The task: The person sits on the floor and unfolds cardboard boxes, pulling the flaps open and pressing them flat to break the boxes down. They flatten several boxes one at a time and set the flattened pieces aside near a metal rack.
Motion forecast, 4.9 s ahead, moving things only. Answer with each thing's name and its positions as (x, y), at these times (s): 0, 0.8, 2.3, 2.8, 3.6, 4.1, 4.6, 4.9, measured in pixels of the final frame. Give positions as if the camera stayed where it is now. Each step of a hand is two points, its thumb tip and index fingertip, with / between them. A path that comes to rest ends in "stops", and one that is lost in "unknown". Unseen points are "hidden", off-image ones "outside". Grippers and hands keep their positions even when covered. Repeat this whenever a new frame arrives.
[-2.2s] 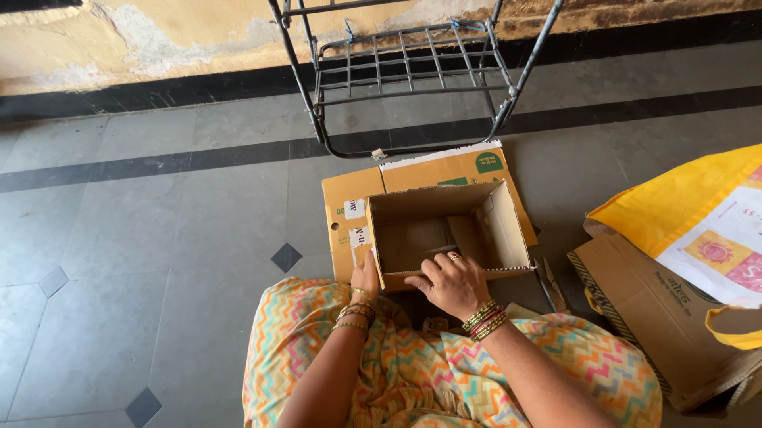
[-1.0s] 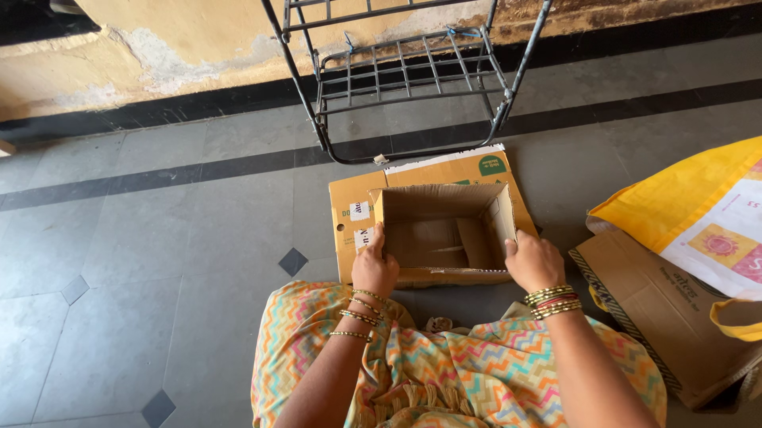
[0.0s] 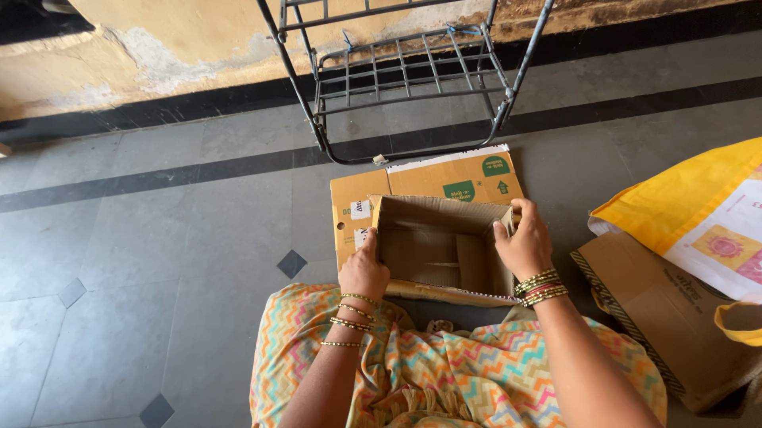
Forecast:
small taped cardboard box: (445, 248) (443, 250) (447, 258) (450, 259) (446, 269) (448, 258) stops
left hand: (373, 267)/(371, 229) (374, 266)/(377, 228) (404, 308)/(405, 263) (409, 280)/(401, 257) (407, 277)/(379, 220) (408, 268)/(385, 236) (411, 253)/(389, 244) (401, 242)/(370, 220)
right hand: (496, 224)/(514, 206) (468, 235)/(481, 210) (491, 244)/(487, 219) (482, 256)/(491, 233) (479, 268)/(490, 222) (478, 279)/(493, 237) (476, 261)/(511, 216) (473, 257)/(510, 217)

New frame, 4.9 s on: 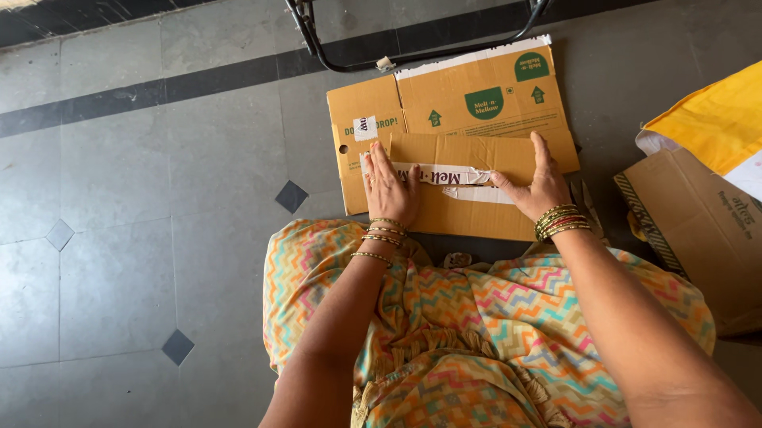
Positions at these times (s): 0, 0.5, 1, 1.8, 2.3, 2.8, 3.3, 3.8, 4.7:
small taped cardboard box: (461, 185) (459, 188) (468, 188) (450, 181) (450, 178) (451, 178) (439, 180) (434, 181) (435, 192)
large cardboard carton with green logos: (451, 125) (451, 125) (451, 125) (451, 125) (451, 125) (451, 125) (453, 122) (454, 122) (526, 56)
left hand: (415, 167)/(379, 144) (414, 167)/(381, 155) (402, 172)/(392, 160) (390, 167)/(380, 159) (396, 162)/(385, 153) (406, 166)/(390, 140) (397, 167)/(379, 141) (392, 170)/(375, 144) (372, 176)/(362, 154)
right hand: (494, 179)/(537, 132) (495, 177)/(545, 130) (514, 161)/(519, 172) (488, 161)/(503, 168) (488, 157)/(508, 159) (519, 133)/(524, 148) (547, 151)/(574, 151) (555, 139)/(563, 146) (660, 96)/(656, 102)

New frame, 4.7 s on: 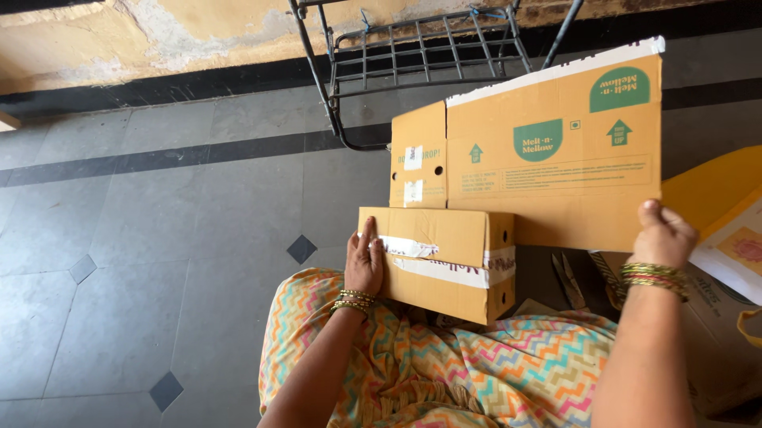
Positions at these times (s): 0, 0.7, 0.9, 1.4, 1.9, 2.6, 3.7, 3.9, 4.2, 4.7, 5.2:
small taped cardboard box: (435, 262) (428, 254) (431, 256) (429, 256) (418, 238) (400, 232) stops
large cardboard carton with green logos: (524, 152) (522, 159) (524, 161) (534, 167) (603, 186) (647, 184) (659, 122) (595, 141) (526, 149) (480, 123) (491, 127)
left hand: (376, 240)/(369, 218) (425, 253)/(405, 215) (469, 312)/(452, 236) (443, 310)/(446, 259) (433, 292)/(430, 230) (424, 281)/(418, 220) stops
right hand: (647, 198)/(644, 203) (620, 211)/(612, 215) (621, 212)/(613, 215) (633, 214)/(627, 220) (707, 235)/(699, 239) outside (756, 248)/(756, 242) (736, 238)/(734, 232) (670, 224)/(667, 216) (601, 196)/(595, 189) (562, 203)/(557, 193)

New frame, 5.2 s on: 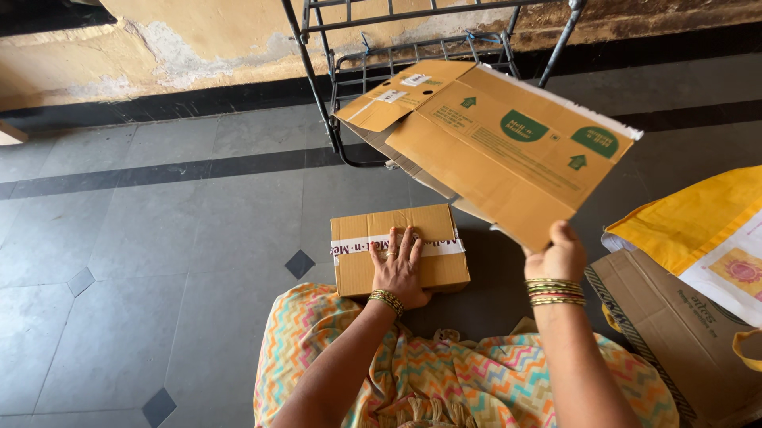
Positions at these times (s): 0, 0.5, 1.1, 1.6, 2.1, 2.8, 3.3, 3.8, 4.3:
large cardboard carton with green logos: (489, 146) (457, 126) (457, 103) (440, 114) (441, 102) (448, 94) (448, 78) (450, 66) (448, 57)
right hand: (560, 219)/(555, 210) (471, 216)/(469, 218) (476, 183)/(473, 185) (474, 189)/(473, 194) (485, 173)/(480, 173) (484, 152)/(520, 118) (488, 125)/(508, 87) (538, 93)/(552, 76) (513, 96)/(521, 87)

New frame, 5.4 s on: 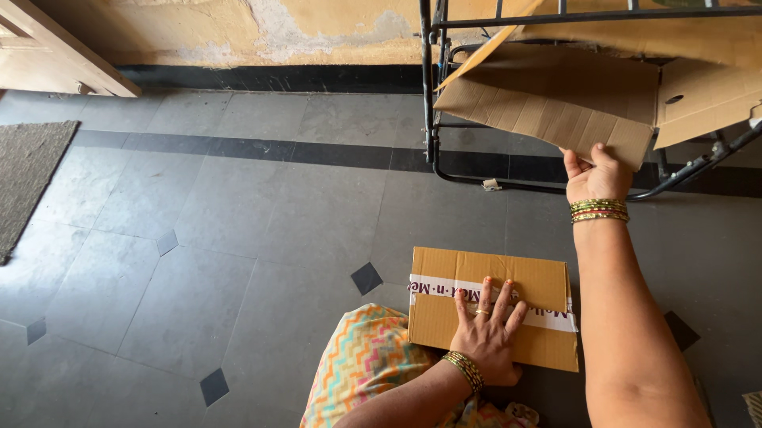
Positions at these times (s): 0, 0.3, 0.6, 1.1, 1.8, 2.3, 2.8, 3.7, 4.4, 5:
right hand: (599, 142)/(603, 133) (594, 147)/(595, 138) (591, 149)/(588, 144) (589, 157)/(585, 150) (566, 160)/(553, 199) (490, 147)/(510, 60) (495, 164)/(505, 83) (538, 76)/(540, 52) (500, 134)/(520, 78) (618, 114)/(593, 67)

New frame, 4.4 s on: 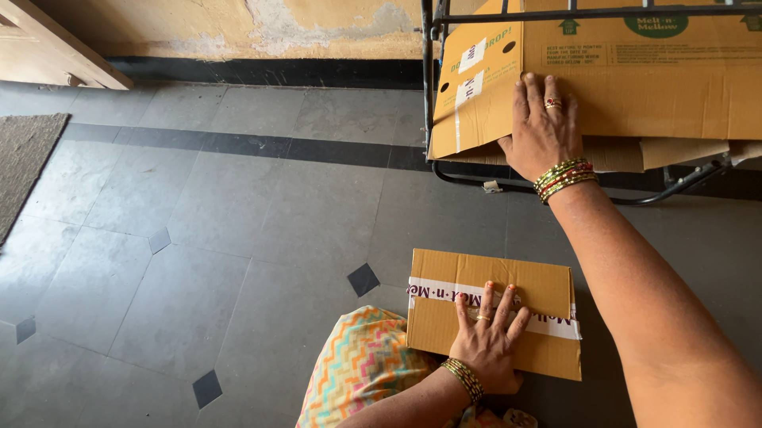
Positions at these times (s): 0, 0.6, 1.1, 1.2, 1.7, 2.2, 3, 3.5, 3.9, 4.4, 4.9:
large cardboard carton with green logos: (598, 80) (598, 75) (606, 76) (605, 77) (607, 86) (611, 76) (606, 84) (600, 75) (592, 77) (604, 91) (661, 151)
left hand: (518, 376)/(524, 307) (515, 376)/(522, 307) (518, 378)/(524, 307) (518, 378)/(524, 307) (520, 377)/(527, 307) (517, 374)/(523, 303) (534, 351)/(513, 278) (483, 143)/(442, 94) (452, 118)/(450, 120) (475, 140)/(460, 151) (530, 261)/(529, 257)
right hand: (500, 138)/(523, 80) (622, 120)/(599, 70) (623, 110)/(617, 73) (622, 113)/(618, 77) (606, 149)/(599, 121) (609, 167)/(593, 123) (631, 350)/(670, 307) (643, 329)/(675, 299) (641, 328)/(673, 298) (633, 324)/(660, 295) (686, 310)/(661, 286)

